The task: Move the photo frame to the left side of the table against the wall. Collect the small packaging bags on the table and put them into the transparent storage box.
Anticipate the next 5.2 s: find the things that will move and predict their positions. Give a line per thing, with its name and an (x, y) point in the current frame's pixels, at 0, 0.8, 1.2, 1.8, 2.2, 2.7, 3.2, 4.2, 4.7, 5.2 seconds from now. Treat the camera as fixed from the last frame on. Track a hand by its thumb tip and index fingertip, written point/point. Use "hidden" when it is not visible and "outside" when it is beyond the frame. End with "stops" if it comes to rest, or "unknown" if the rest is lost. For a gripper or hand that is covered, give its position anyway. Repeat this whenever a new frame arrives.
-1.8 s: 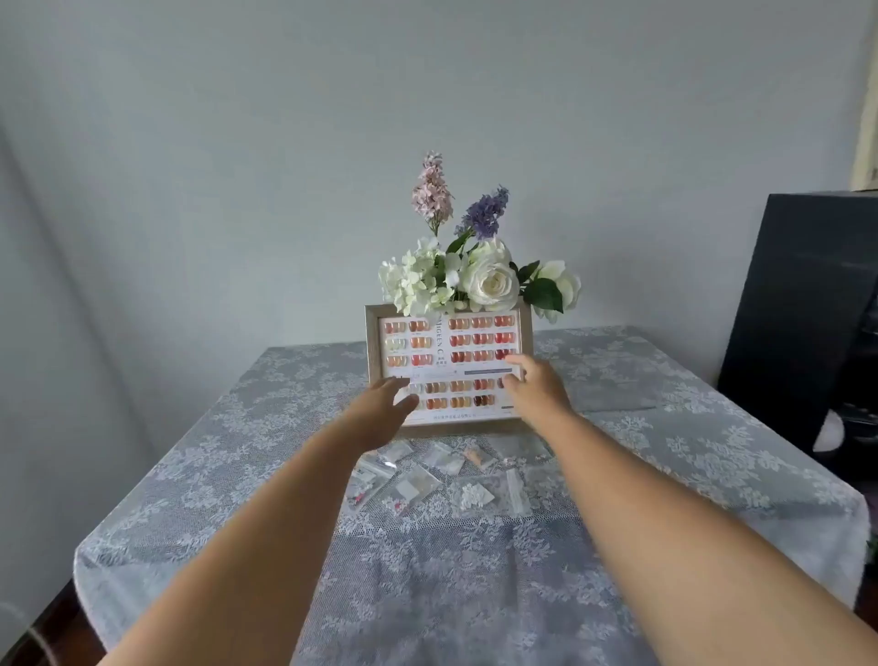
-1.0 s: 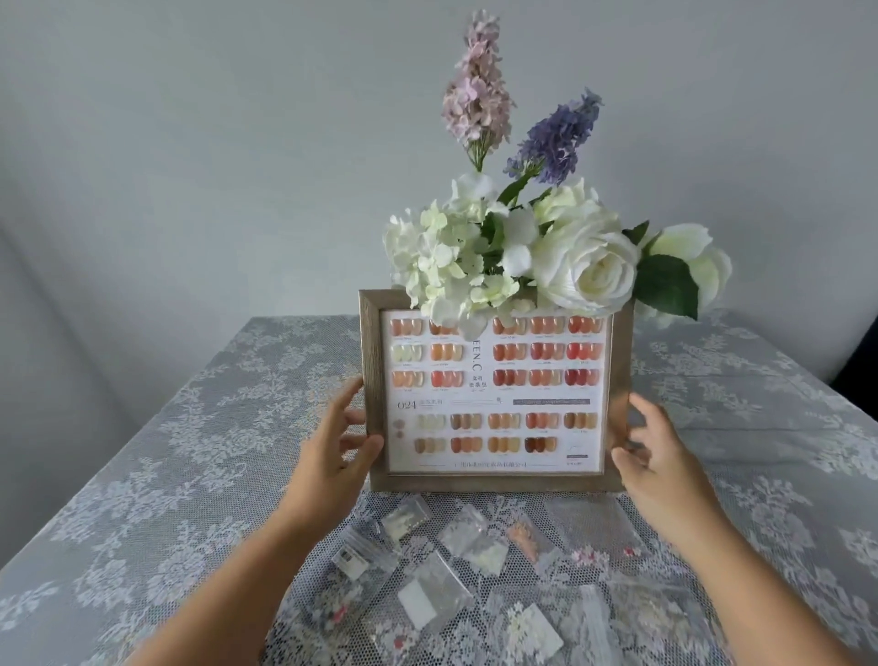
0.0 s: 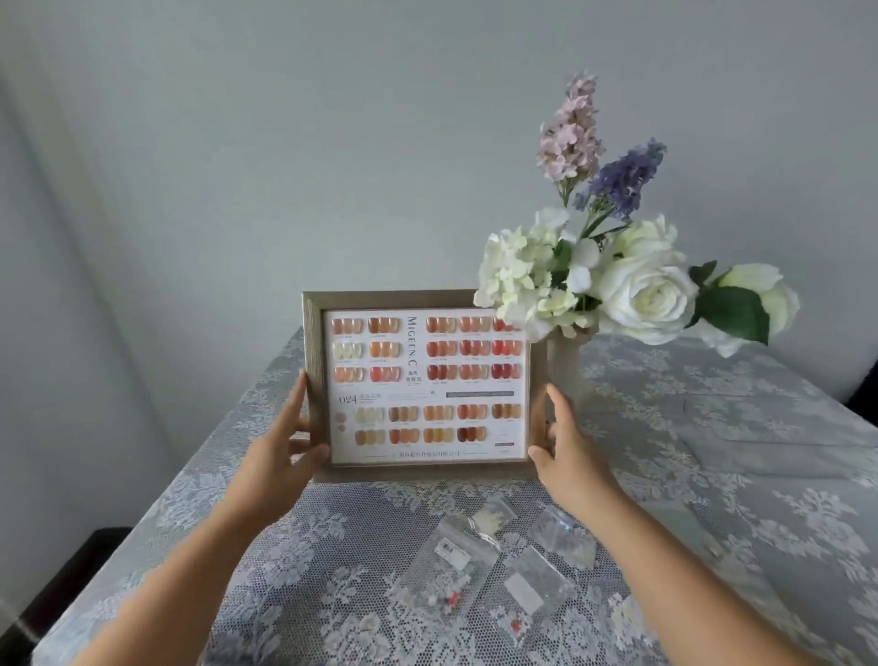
gold photo frame with nail color chart: (425, 384) (372, 327) (378, 305) (388, 290) (392, 295) (397, 299) (399, 304) (405, 313) stops
left hand: (324, 445)/(303, 370) (286, 375)/(276, 313) (305, 348)/(292, 291) (321, 326)/(312, 278) (326, 330)/(316, 283) (329, 334)/(318, 285) (330, 341)/(319, 290) (470, 448)/(464, 423) (514, 505)/(496, 477) (515, 509)/(484, 485)
right hand: (528, 450)/(546, 378) (454, 379)/(464, 323) (450, 353)/(462, 305) (448, 335)/(464, 294) (453, 339)/(467, 299) (460, 346)/(473, 308) (464, 349)/(477, 312) (497, 424)/(484, 404) (614, 476)/(593, 453) (672, 516)/(651, 481)

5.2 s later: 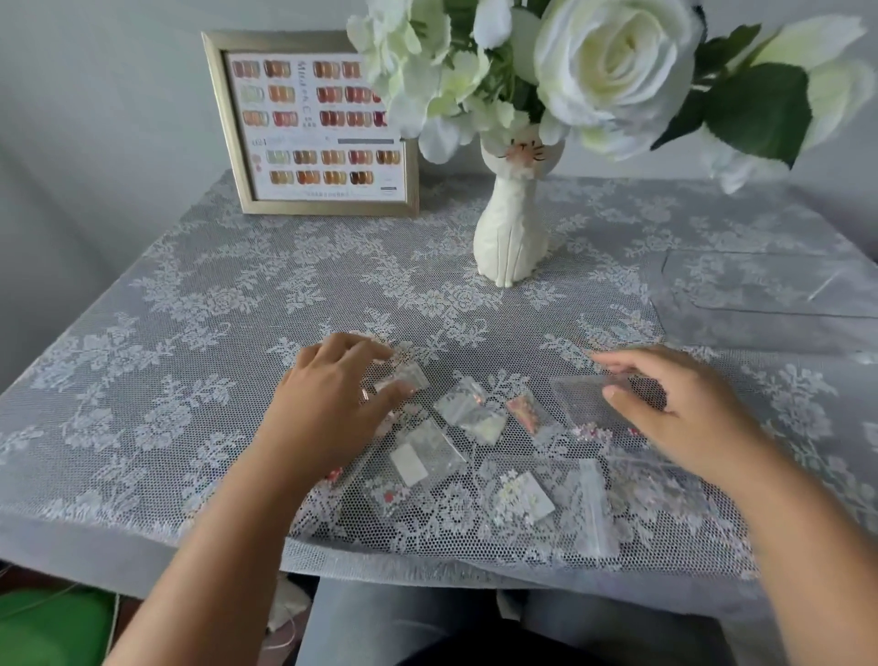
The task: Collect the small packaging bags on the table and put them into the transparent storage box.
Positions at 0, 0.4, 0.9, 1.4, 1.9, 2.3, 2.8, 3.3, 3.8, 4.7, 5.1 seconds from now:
clear bag of mixed beads with printed label: (350, 464) (337, 429) (335, 406) (512, 346) (728, 272) (755, 288) (749, 282) (749, 327) (749, 327) (749, 327) hidden
clear bag of pink beads: (593, 408) (594, 404) (615, 387) (749, 345) outside (849, 285) (781, 285) hidden hidden hidden hidden
zip bag of white charms: (546, 504) (546, 504) (546, 504) (546, 504) (546, 504) (546, 504) (546, 504) (546, 504) (536, 495) (610, 428) (759, 322)
clear bag of metallic charms: (658, 494) (658, 494) (658, 494) (658, 494) (658, 494) (658, 494) (658, 494) (658, 494) (647, 479) (692, 397) (836, 274)
left hand: (412, 383)/(393, 354) (372, 442)/(334, 380) (354, 414)/(348, 367) (513, 347)/(527, 300) (739, 252)/(745, 246) (749, 266)/(761, 260) (727, 262)/(746, 257) (721, 294)/(710, 266) (653, 565)/(600, 436) (649, 414)/(670, 403) (754, 287)/(827, 269)
right hand: (604, 394)/(590, 355) (605, 435)/(592, 358) (614, 416)/(633, 325) (743, 373)/(760, 337) outside outside/(860, 282) (807, 289)/(774, 273) (816, 297)/(796, 287) (688, 500)/(648, 435) (746, 407)/(714, 403) (875, 267)/(855, 244)

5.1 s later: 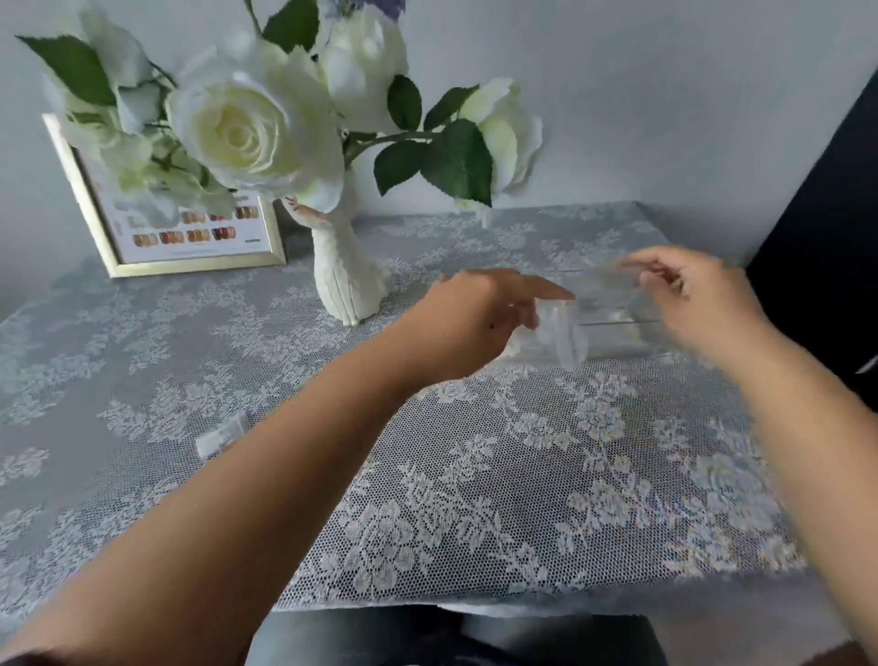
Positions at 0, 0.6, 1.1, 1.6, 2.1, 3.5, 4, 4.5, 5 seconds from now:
zip bag of white charms: (549, 336) (560, 310) (541, 326) (541, 326) (541, 326) (541, 326) hidden hidden hidden
clear bag of metallic charms: (610, 286) (622, 294) (613, 336) hidden hidden hidden hidden hidden hidden
clear bag with white label and red beads: (211, 518) (211, 518) (211, 518) (211, 518) (203, 513) (305, 437) (504, 315) (560, 304) hidden
small bag of orange pieces: (339, 449) (339, 449) (339, 449) (339, 449) (332, 444) (371, 415) (608, 308) (627, 319) hidden
left hand: (509, 307)/(565, 286) (528, 278)/(561, 267) (530, 287)/(542, 263) (319, 401)/(321, 362) (225, 535)/(213, 485) (310, 447)/(304, 416) (475, 309)/(506, 287) (521, 293)/(557, 291) (472, 324)/(481, 301)
right hand: (640, 277)/(615, 259) (634, 297)/(604, 294) (632, 276)/(607, 270) (429, 367)/(408, 357) (316, 474)/(334, 418) (359, 428)/(375, 423) (603, 317)/(600, 315) (617, 307)/(620, 319) (585, 290)/(586, 302)

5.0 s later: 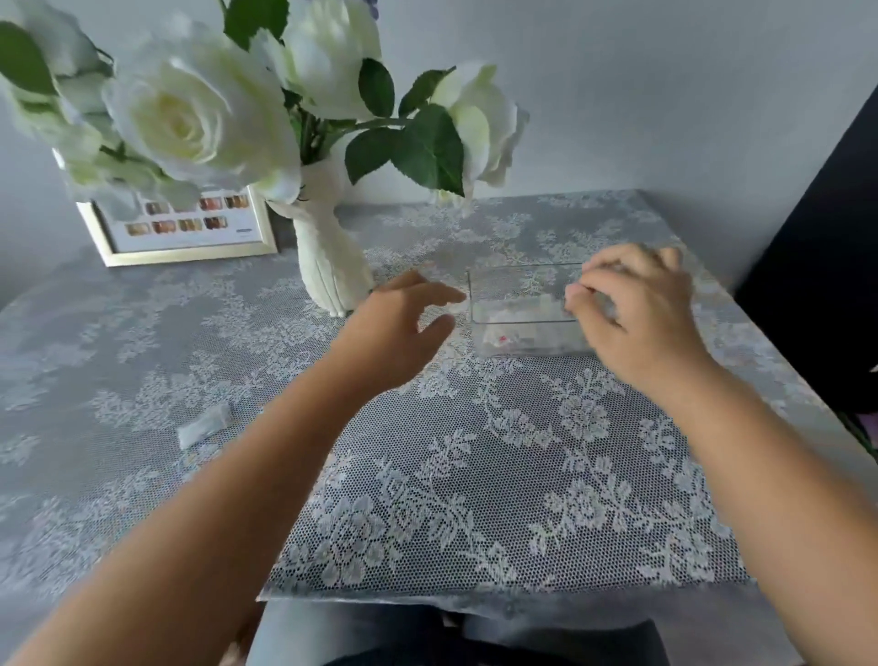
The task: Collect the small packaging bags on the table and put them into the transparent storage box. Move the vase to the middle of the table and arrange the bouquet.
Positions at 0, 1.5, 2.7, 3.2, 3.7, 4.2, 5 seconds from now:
bouquet of white, pink and purple flowers: (247, 117) (247, 117) (247, 117) (247, 117) (247, 117) (247, 117) (302, 121)
transparent storage box: (546, 310) (546, 310) (546, 310) (565, 309) (579, 312) (601, 324) (601, 324)
small bag of cream beads: (204, 427) (207, 393) (529, 306) hidden hidden hidden hidden
small bag of white beads: hidden (273, 433) (598, 292) hidden hidden hidden hidden
left hand: (453, 318)/(464, 295) (239, 387)/(242, 377) (540, 297)/(536, 300) (520, 322)/(474, 275) (536, 336)/(497, 281) (377, 316)/(376, 295) (318, 295)/(293, 241)
right hand: (568, 285)/(572, 296) (269, 459)/(250, 414) (631, 303)/(595, 259) (657, 297)/(653, 271) (686, 295)/(670, 276) (498, 293)/(477, 285) (335, 286)/(358, 241)

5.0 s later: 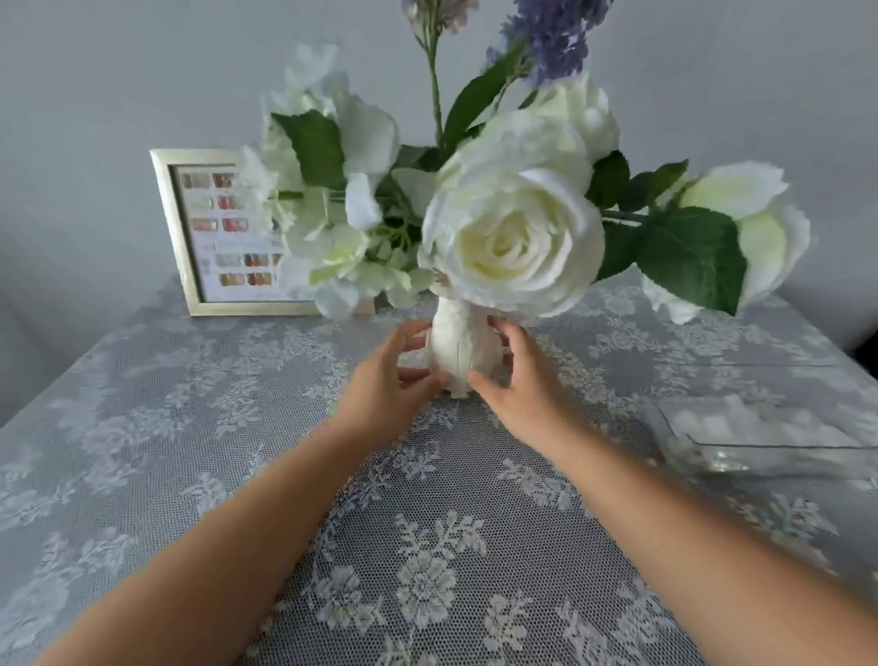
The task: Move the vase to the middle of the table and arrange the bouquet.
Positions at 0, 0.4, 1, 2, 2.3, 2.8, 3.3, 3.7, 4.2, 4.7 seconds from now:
white cat-shaped vase: (461, 341) (462, 328) (466, 282) (470, 274) stops
bouquet of white, pink and purple flowers: (487, 199) (498, 176) (492, 142) (499, 151) (499, 151) (504, 151) (507, 149) (496, 127) (490, 119) (483, 111)
left hand: (450, 377)/(437, 319) (452, 361)/(434, 308) (454, 316)/(441, 277) (449, 319)/(449, 266) (448, 318)/(449, 265) (456, 316)/(447, 263) (453, 302)/(435, 261) (444, 172)/(353, 88) (431, 120)/(419, 61) (422, 135)/(410, 100)
right hand: (467, 367)/(491, 317) (467, 358)/(490, 306) (472, 313)/(493, 271) (481, 304)/(501, 264) (480, 310)/(502, 263) (489, 309)/(499, 274) (491, 301)/(496, 266) (484, 186)/(564, 126) (464, 104)/(507, 58) (480, 59)/outside

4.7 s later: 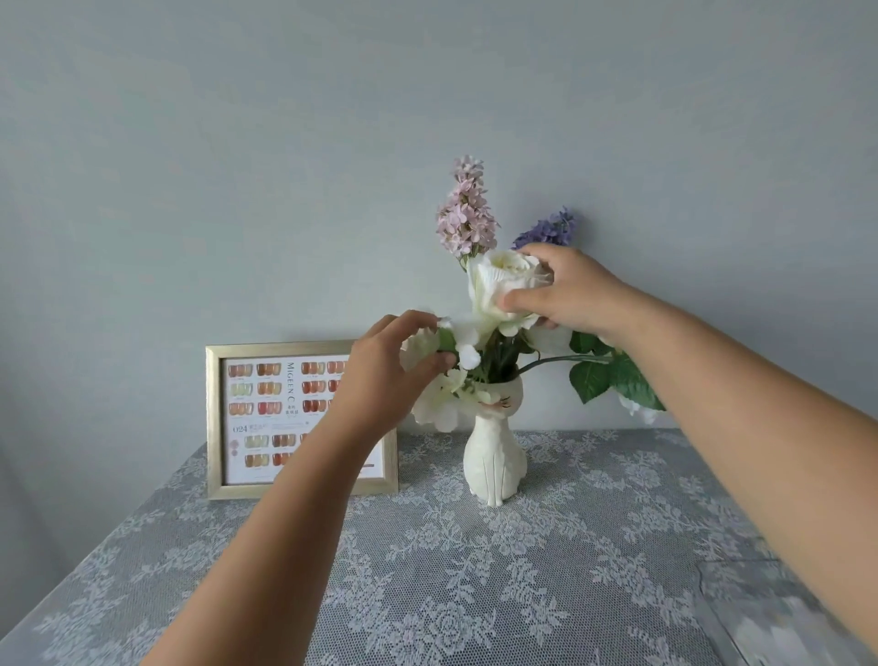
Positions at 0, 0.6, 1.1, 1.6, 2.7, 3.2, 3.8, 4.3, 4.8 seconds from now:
bouquet of white, pink and purple flowers: (497, 319) (502, 321) (505, 333) (499, 332) (502, 340) (491, 336) (485, 331) (479, 338) (488, 336)
left hand: (454, 355)/(442, 328) (463, 355)/(461, 333) (505, 349)/(480, 318) (529, 382)/(485, 326) (503, 416)/(494, 353) (485, 409)/(483, 354) (462, 394)/(459, 359) (389, 360)/(371, 342) (426, 347)/(427, 326)
right hand: (499, 299)/(507, 249) (473, 311)/(493, 304) (528, 276)/(534, 247) (522, 339)/(528, 300) (652, 365)/(632, 334) (538, 333)/(554, 282) (515, 355)/(524, 314) (522, 314)/(524, 284) (523, 320)/(518, 292)

